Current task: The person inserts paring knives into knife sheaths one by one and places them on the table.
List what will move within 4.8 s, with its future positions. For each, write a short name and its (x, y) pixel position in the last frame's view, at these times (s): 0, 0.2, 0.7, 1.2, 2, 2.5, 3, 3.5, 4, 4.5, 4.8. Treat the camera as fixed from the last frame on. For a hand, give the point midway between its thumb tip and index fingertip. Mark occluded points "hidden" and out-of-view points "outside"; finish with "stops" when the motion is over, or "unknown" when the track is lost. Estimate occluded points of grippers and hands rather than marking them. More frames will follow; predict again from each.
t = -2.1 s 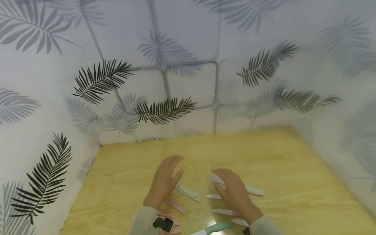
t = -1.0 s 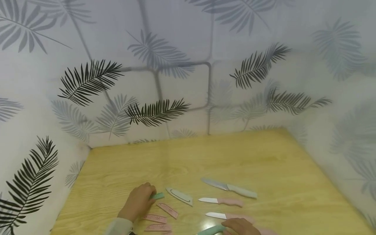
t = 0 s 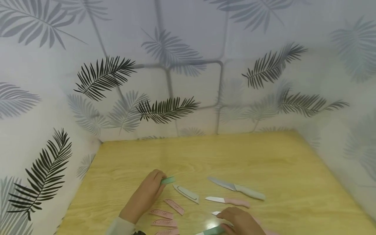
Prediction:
green knife sheath: (164, 181) (167, 182) (174, 186) (174, 188) (175, 188) (176, 189) (177, 190) (179, 190) stops
green-handled paring knife: (210, 232) (209, 232) (208, 233) (205, 230) (210, 210) (215, 194) stops
left hand: (169, 177) (171, 177) (177, 180) (177, 181) (177, 181) (178, 182) (179, 183) stops
right hand: (217, 213) (214, 215) (206, 222) (202, 228) (212, 204) (217, 190) stops

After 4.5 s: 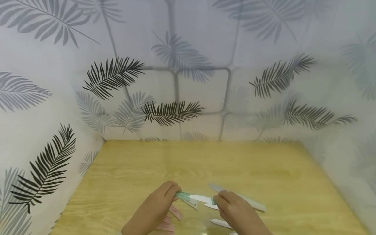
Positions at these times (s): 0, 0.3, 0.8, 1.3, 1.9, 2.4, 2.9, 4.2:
green knife sheath: (180, 195) (181, 195) (183, 196) (186, 197) (189, 198) (192, 199) (195, 201) (271, 208)
green-handled paring knife: (214, 201) (215, 199) (213, 198) (213, 196) (210, 197) (207, 198) (210, 200) (299, 223)
left hand: (182, 188) (183, 188) (186, 190) (188, 190) (190, 191) (192, 192) (195, 194) (182, 196)
right hand: (216, 198) (216, 196) (213, 197) (212, 196) (209, 196) (207, 197) (210, 199) (284, 221)

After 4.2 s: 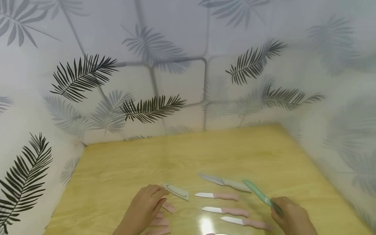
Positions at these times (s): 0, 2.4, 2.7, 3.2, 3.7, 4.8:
green knife sheath: (254, 189) hidden (273, 201) stops
green-handled paring knife: (270, 203) hidden (276, 215) stops
pink knife sheath: (167, 207) (166, 206) (166, 205) (167, 204) (168, 193) (175, 185)
left hand: (170, 190) (169, 196) (169, 197) (169, 197) (170, 187) (175, 181)

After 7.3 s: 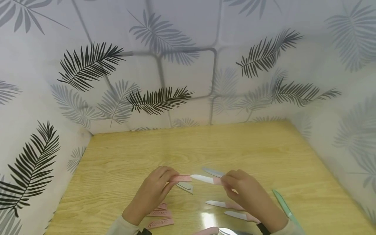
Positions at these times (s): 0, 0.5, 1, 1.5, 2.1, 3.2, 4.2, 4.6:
pink knife sheath: (180, 178) (180, 179) (180, 178) (183, 178) (188, 178) (192, 177) (294, 196) (291, 197)
pink-handled paring knife: (216, 181) (215, 182) (213, 181) (209, 180) (207, 180) (208, 180) (308, 214) (304, 215)
left hand: (180, 173) (181, 173) (181, 172) (183, 172) (187, 173) (189, 171) (177, 175) (176, 177)
right hand: (222, 180) (222, 180) (220, 179) (216, 177) (214, 178) (215, 180) (305, 218) (300, 217)

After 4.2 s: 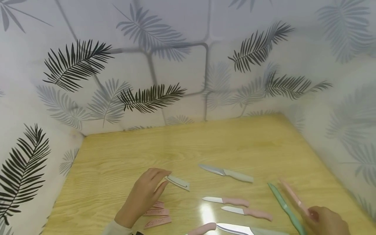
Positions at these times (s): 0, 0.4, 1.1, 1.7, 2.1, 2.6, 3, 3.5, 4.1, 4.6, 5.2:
pink knife sheath: (158, 204) (158, 204) (158, 204) (158, 204) (153, 200) (155, 199) (158, 184) (167, 177) (167, 175) (169, 175) (174, 176)
pink-handled paring knife: (226, 200) (226, 200) (226, 200) (226, 200) (226, 200) (226, 200) (226, 200) (225, 199) (224, 198) (224, 192) (219, 180)
left hand: (173, 173) (171, 176) (170, 176) (155, 185) (156, 194) (158, 192) (162, 180) (168, 173) (169, 170) (171, 170) (175, 170)
right hand: (299, 209) (294, 208) (292, 201) (257, 191) (246, 193) (244, 194) (240, 191) (226, 190) (226, 193) (227, 190) (224, 178)

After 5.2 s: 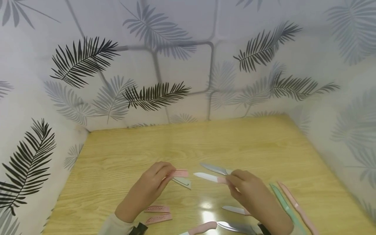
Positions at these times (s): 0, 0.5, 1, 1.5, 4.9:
pink knife sheath: (177, 174) (179, 175) (181, 176) (187, 179) (291, 188)
pink-handled paring knife: (221, 180) (215, 180) (212, 179) (207, 180) (302, 203)
left hand: (178, 169) (178, 169) (180, 170) (186, 173) (161, 197)
right hand: (226, 178) (222, 176) (219, 177) (215, 179) (285, 194)

